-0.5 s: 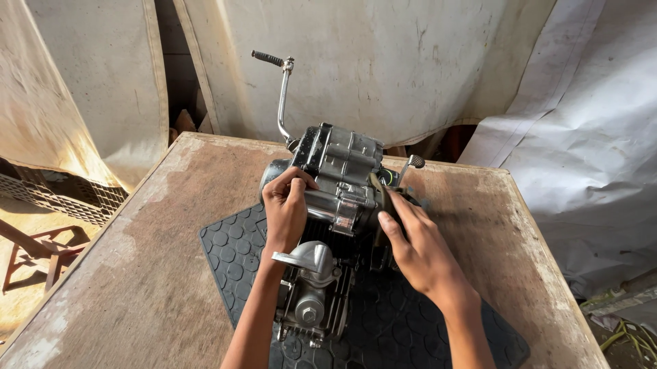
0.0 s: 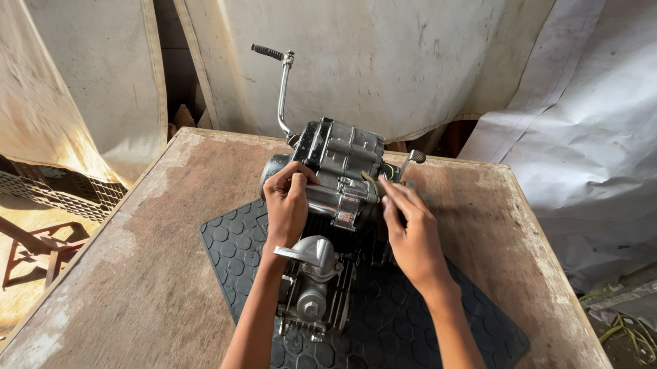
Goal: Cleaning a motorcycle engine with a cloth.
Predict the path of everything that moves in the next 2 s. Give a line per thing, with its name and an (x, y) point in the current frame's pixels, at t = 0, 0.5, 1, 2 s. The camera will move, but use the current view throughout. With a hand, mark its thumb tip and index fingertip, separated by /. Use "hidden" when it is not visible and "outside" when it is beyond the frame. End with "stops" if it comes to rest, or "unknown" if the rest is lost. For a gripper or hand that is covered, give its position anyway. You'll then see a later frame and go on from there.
small olive-gray cloth: (373, 183) (373, 187) (378, 186) (383, 197)
right hand: (385, 202)/(374, 174) (376, 208)/(369, 183) (383, 223)/(377, 186) (379, 213)/(379, 191)

